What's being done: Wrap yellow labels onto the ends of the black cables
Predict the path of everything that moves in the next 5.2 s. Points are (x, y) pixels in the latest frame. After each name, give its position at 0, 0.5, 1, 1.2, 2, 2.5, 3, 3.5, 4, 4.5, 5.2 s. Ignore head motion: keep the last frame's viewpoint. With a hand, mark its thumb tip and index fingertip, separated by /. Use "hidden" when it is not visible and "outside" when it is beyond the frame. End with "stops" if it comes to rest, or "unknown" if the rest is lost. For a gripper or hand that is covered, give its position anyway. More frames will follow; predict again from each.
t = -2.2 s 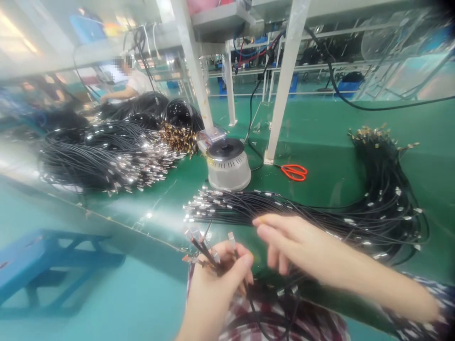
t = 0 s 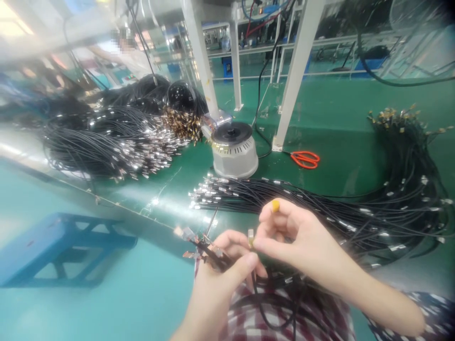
bunch of black cables: (219, 262) (217, 258) (218, 256) (217, 258) (222, 249) (212, 251) (221, 251) (218, 248) (216, 255) (220, 257) (221, 258)
yellow label: (275, 205) (276, 204) (281, 207) (272, 205) (254, 205) (263, 202) (262, 245) (256, 242) (251, 239) (247, 236) (247, 236)
left hand: (256, 252)/(251, 249) (253, 249)/(252, 260) (257, 255)/(247, 260) (257, 255)/(251, 265) (264, 253)/(257, 253) (246, 237)/(245, 243) (257, 245)/(254, 242) (252, 239)/(250, 245) (249, 242)/(241, 221) (254, 245)/(252, 222) (255, 244)/(252, 223)
right hand: (256, 244)/(264, 225) (254, 240)/(265, 222) (250, 244)/(275, 228) (246, 247)/(266, 224) (238, 241)/(240, 228) (254, 212)/(254, 226) (250, 229)/(272, 275) (254, 234)/(258, 221) (252, 237)/(262, 222) stops

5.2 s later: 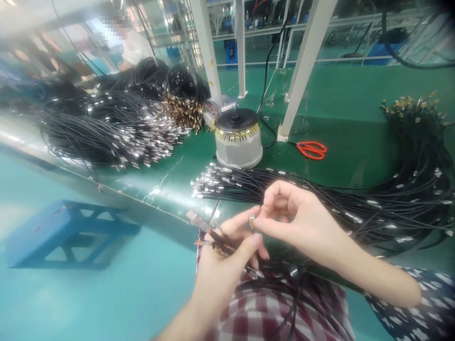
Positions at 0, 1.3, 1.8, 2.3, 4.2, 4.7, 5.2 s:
bunch of black cables: (225, 245) (226, 239) (221, 238) (231, 240) hidden hidden (216, 224)
left hand: (260, 233)/(257, 212) (260, 231)/(255, 237) (258, 238)/(258, 249) (241, 213)/(251, 208) unknown
right hand: (255, 224)/(271, 211) (255, 219)/(279, 207) (245, 224)/(255, 206) unknown

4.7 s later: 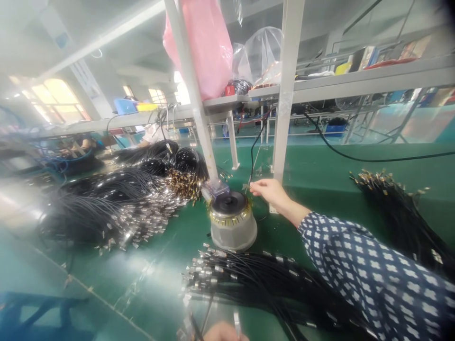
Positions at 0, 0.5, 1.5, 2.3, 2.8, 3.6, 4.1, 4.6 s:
yellow label: hidden hidden hidden hidden hidden outside (229, 309) hidden
right hand: (248, 186)/(249, 185) (248, 210)/(249, 204) outside outside outside outside (239, 331)/(233, 337) outside

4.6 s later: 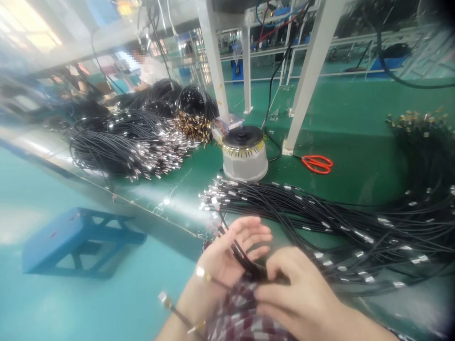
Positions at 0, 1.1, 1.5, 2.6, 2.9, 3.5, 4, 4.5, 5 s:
bunch of black cables: (245, 262) (232, 257) (234, 257) (241, 268) (237, 268) (233, 255) (231, 255) (231, 254) (231, 248)
yellow label: hidden hidden hidden (261, 218) (265, 217) (265, 228) (265, 237) stops
left hand: (237, 227)/(257, 222) (235, 224)/(253, 221) (234, 223)/(254, 221) (278, 296)/(273, 245) (276, 279)/(275, 239) (269, 243)/(262, 230) (270, 244)/(261, 231) (270, 244)/(261, 232) (261, 235)/(259, 231)
right hand: (259, 300)/(266, 303) (245, 257)/(247, 266) (246, 257)/(247, 263) (263, 229)/(268, 241) (266, 223)/(270, 236) (269, 235)/(281, 227) (267, 234)/(283, 231) (268, 233)/(285, 233) (265, 234)/(283, 235)

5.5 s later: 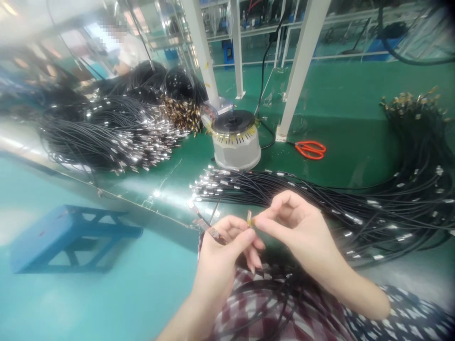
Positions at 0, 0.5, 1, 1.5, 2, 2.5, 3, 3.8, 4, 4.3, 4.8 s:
bunch of black cables: (218, 238) (218, 236) (219, 239) (227, 245) (235, 249) (222, 231) (217, 222) (213, 219) (213, 221) (214, 225) (219, 235)
yellow label: (251, 223) (249, 224) (239, 225) (230, 226) hidden hidden hidden hidden hidden hidden hidden
left hand: (255, 227)/(250, 235) (258, 230)/(249, 236) (255, 232)/(253, 245) (225, 207)/(254, 215) (216, 201)/(247, 212) (235, 219)/(246, 221) (253, 220)/(247, 219) (248, 216)/(248, 219) (248, 216)/(249, 219) (251, 218)/(249, 220) (254, 226)/(250, 217)
right hand: (256, 217)/(275, 215) (251, 218)/(278, 216) (246, 222)/(259, 210) (259, 239)/(269, 254) (249, 288)/(254, 285) (246, 230)/(255, 236) (253, 174)/(255, 183) (255, 105)/(256, 112) (254, 109)/(255, 114) (252, 116)/(255, 110) (259, 218)/(265, 226)

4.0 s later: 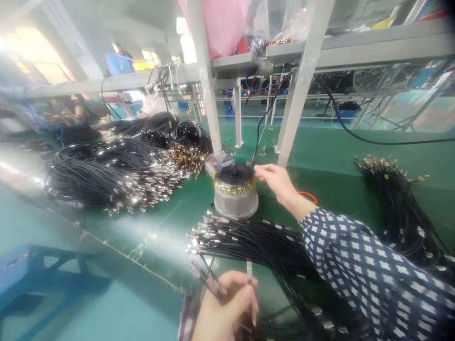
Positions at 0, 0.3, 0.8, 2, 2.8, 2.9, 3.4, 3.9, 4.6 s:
bunch of black cables: (215, 287) (216, 294) (222, 309) (223, 323) (223, 314) (224, 314) (227, 317) (238, 330) (246, 331)
yellow label: hidden hidden (265, 287) (258, 294) (256, 294) (256, 293) (258, 296) hidden hidden
yellow label: hidden hidden (262, 273) hidden hidden hidden hidden (243, 274) hidden
left hand: (253, 284)/(252, 285) (256, 288)/(253, 288) (260, 299)/(255, 284) (263, 307)/(256, 291) (260, 302)/(254, 308) (259, 299)/(256, 311) (265, 311)/(259, 319) (253, 293)/(261, 321) (242, 279)/(259, 280)
right hand: (255, 166)/(256, 169) (254, 174)/(256, 169) (266, 289)/(271, 299) (260, 292)/(268, 307) (260, 293)/(262, 310) (259, 292)/(262, 312) (258, 298)/(263, 306) (262, 305)/(253, 319) outside

